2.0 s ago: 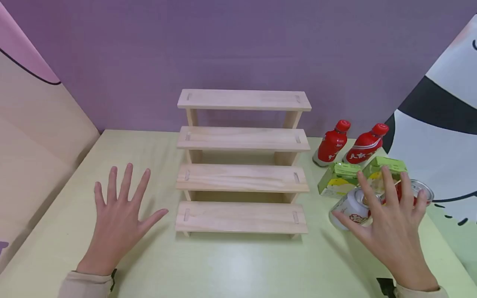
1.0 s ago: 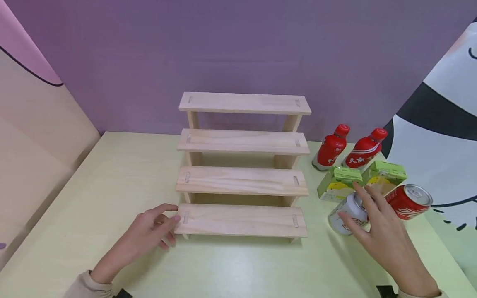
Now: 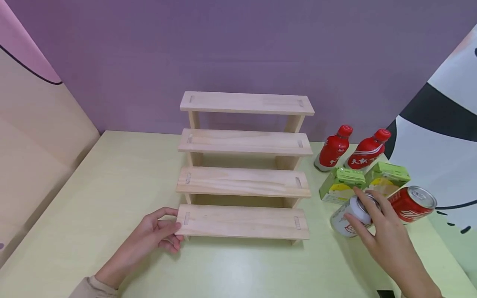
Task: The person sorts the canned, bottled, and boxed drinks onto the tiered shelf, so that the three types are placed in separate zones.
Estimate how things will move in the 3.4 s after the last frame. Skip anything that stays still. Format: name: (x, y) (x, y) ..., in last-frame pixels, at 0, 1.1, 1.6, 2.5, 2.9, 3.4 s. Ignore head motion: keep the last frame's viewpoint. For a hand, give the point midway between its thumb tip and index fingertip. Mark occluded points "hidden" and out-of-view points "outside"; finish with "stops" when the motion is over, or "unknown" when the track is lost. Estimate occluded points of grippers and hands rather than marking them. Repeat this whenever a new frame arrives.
white soda can: (352, 216) (354, 211) (358, 204) (356, 195) (355, 188) (343, 172)
right hand: (353, 202) (357, 205) (362, 200) (362, 190) (361, 186) (350, 171)

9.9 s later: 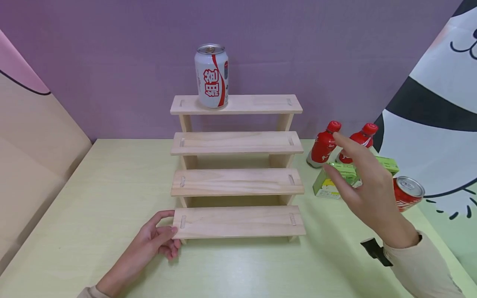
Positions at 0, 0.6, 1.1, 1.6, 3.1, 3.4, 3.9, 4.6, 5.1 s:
red cola can: (406, 193) (406, 193) (406, 193) (406, 193) (395, 198) (396, 198) (398, 200) (396, 195) (394, 187)
right hand: (333, 153) (369, 171) (390, 177) (403, 182) (401, 183) (400, 184) (398, 185) (399, 180) (395, 174)

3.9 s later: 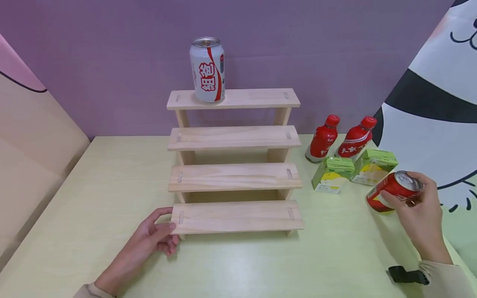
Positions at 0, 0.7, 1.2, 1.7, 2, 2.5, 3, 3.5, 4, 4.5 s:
red cola can: (394, 191) (392, 186) (389, 178) (378, 168) (374, 164) (365, 151) (351, 136) (340, 122) (328, 108) (316, 95)
right hand: (398, 179) (398, 174) (394, 168) (383, 160) (378, 154) (370, 143) (359, 127) (348, 114) (335, 99) (322, 85)

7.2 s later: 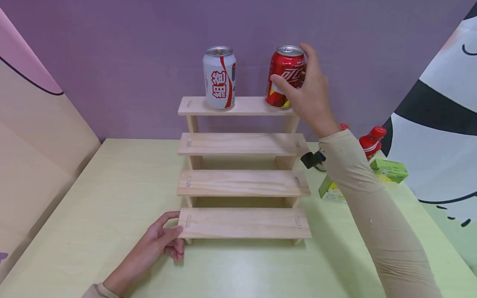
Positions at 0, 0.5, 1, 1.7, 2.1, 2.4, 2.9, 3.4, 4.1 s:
green and yellow drink carton: (330, 190) (330, 190) (330, 190) (330, 190) (330, 190) (330, 190) (330, 190) (341, 184) (338, 184)
right hand: (293, 64) (308, 70) (323, 79) (349, 108) (354, 128) (345, 147) (336, 173) (344, 175) (343, 176)

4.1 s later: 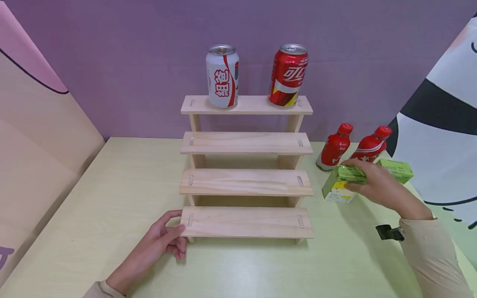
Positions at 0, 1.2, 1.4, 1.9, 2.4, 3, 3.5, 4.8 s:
green and yellow drink carton: (342, 184) (343, 184) (343, 184) (345, 186) (344, 182) (343, 178) (340, 173) (298, 150)
right hand: (347, 176) (347, 176) (347, 176) (351, 176) (350, 174) (351, 170) (350, 167) (316, 144)

